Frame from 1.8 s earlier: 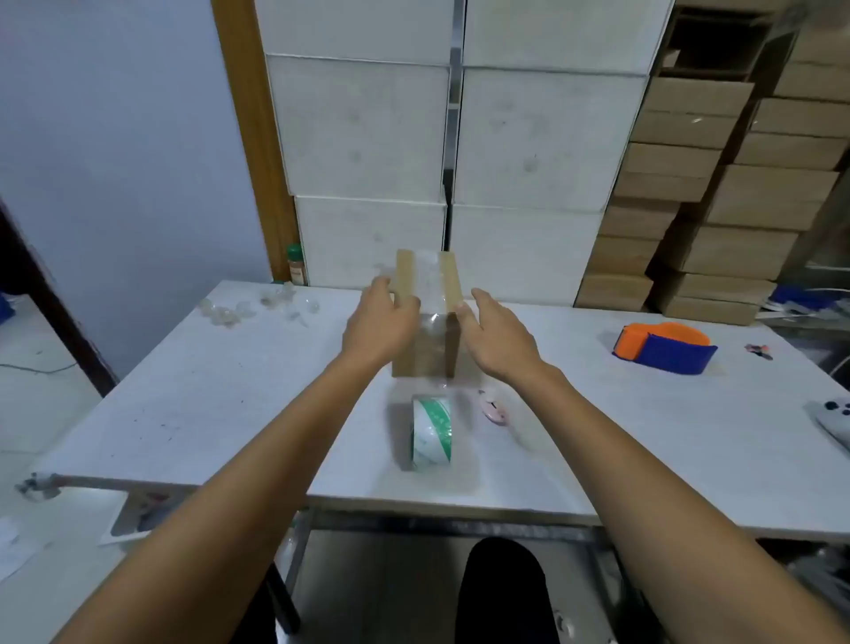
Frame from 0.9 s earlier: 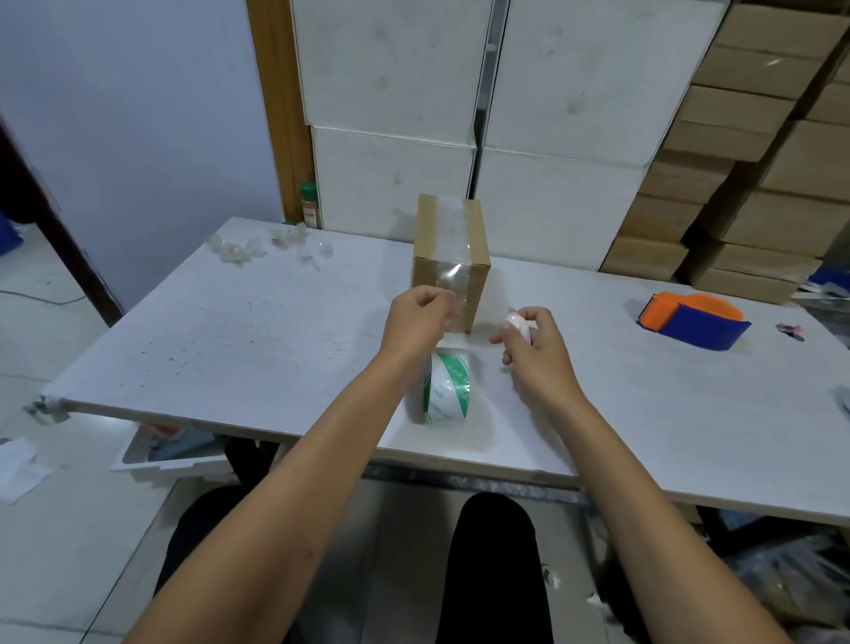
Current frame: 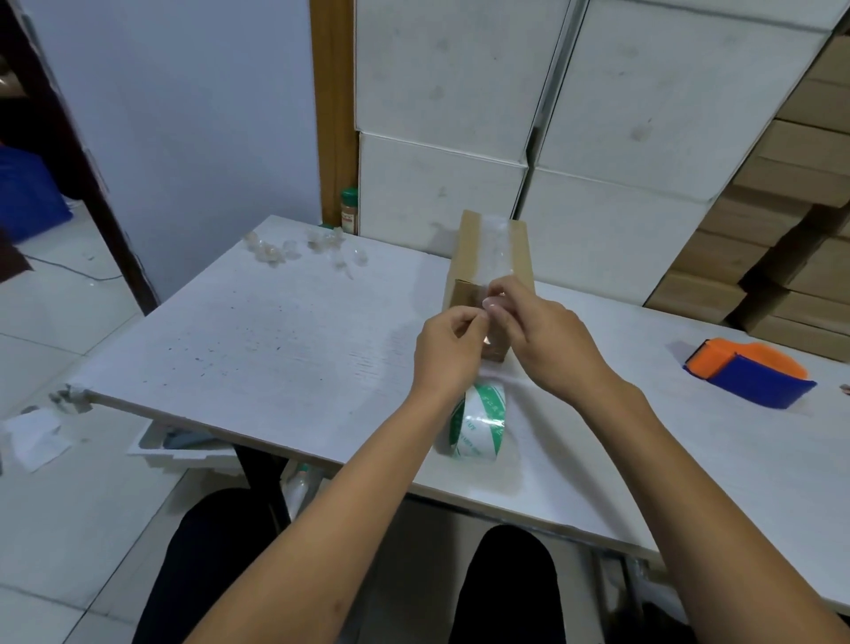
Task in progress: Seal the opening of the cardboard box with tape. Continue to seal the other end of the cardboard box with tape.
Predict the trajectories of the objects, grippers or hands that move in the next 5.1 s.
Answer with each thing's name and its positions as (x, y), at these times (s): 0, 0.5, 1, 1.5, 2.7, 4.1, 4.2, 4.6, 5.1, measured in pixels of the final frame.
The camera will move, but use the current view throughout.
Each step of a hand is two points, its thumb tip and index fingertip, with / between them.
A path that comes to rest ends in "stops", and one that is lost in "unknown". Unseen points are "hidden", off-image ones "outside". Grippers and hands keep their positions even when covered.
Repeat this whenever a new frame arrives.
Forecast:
green and white roll of clear tape: (478, 420) (478, 420) (478, 420) (469, 419) (402, 386) (400, 393) stops
small pink box cutter: (495, 304) (497, 305) (519, 331) (533, 392) (544, 398) stops
left hand: (484, 315)/(496, 323) (485, 312)/(498, 320) (474, 308)/(486, 314) (462, 316)/(460, 305) (330, 370)/(330, 348) (485, 297)/(496, 275) (484, 296)/(495, 275) (479, 301)/(487, 270) (474, 296)/(486, 272)
right hand: (494, 304)/(491, 305) (500, 308)/(495, 307) (521, 331)/(520, 331) (541, 402)/(535, 396) (388, 415)/(392, 396) (499, 301)/(500, 279) (501, 301)/(499, 283) (494, 305)/(505, 278) (497, 298)/(503, 282)

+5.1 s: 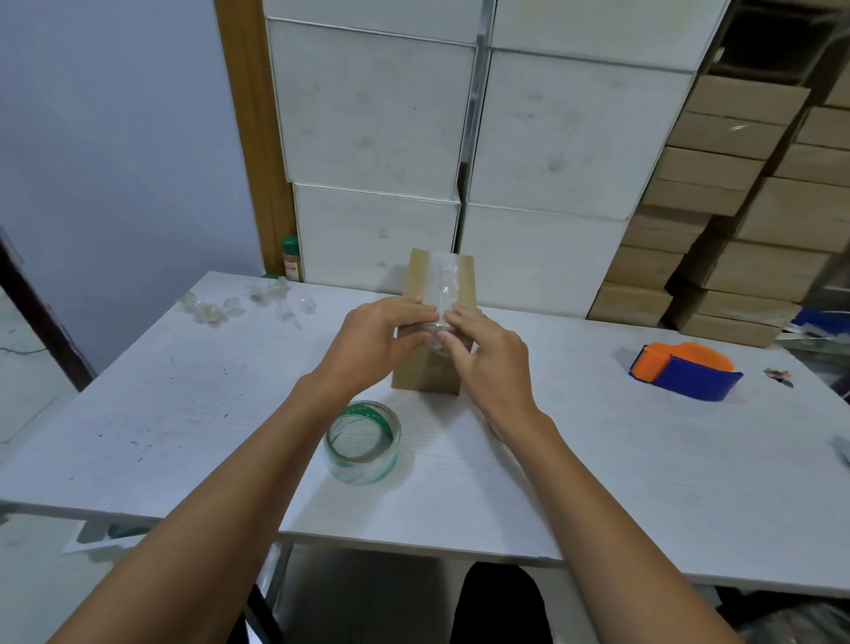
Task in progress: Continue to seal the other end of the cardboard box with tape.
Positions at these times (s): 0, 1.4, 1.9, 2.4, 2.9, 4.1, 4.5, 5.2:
green and white roll of clear tape: (363, 442) (363, 442) (363, 442) (354, 448) (368, 444) (433, 423) (436, 426) (436, 431)
left hand: (423, 336)/(432, 311) (398, 334)/(408, 305) (312, 375)/(342, 363) (308, 412)/(325, 398) (330, 368)/(347, 350) (446, 351)/(453, 333) (440, 344)/(440, 326) (433, 373)/(451, 351)
right hand: (445, 335)/(449, 318) (427, 339)/(440, 305) (323, 383)/(320, 365) (310, 419)/(318, 392) (347, 396)/(347, 384) (447, 373)/(428, 372) (443, 373)/(432, 380) (443, 377)/(436, 387)

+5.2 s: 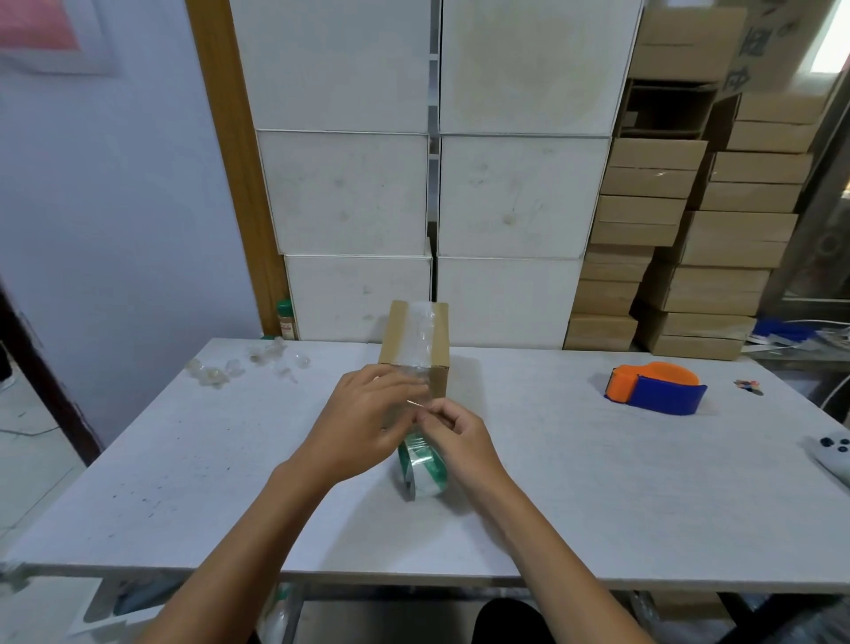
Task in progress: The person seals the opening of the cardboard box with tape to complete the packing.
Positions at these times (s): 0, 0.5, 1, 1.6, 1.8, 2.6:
left hand: (411, 409)/(425, 388) (415, 408)/(427, 396) (413, 410)/(420, 399) (410, 413)/(415, 402) (411, 415)/(417, 410) (404, 408)/(409, 396)
right hand: (421, 413)/(416, 423) (426, 417)/(419, 415) (433, 411)/(427, 413) (431, 407)/(426, 418) (433, 408)/(428, 419) (397, 481)/(426, 406)

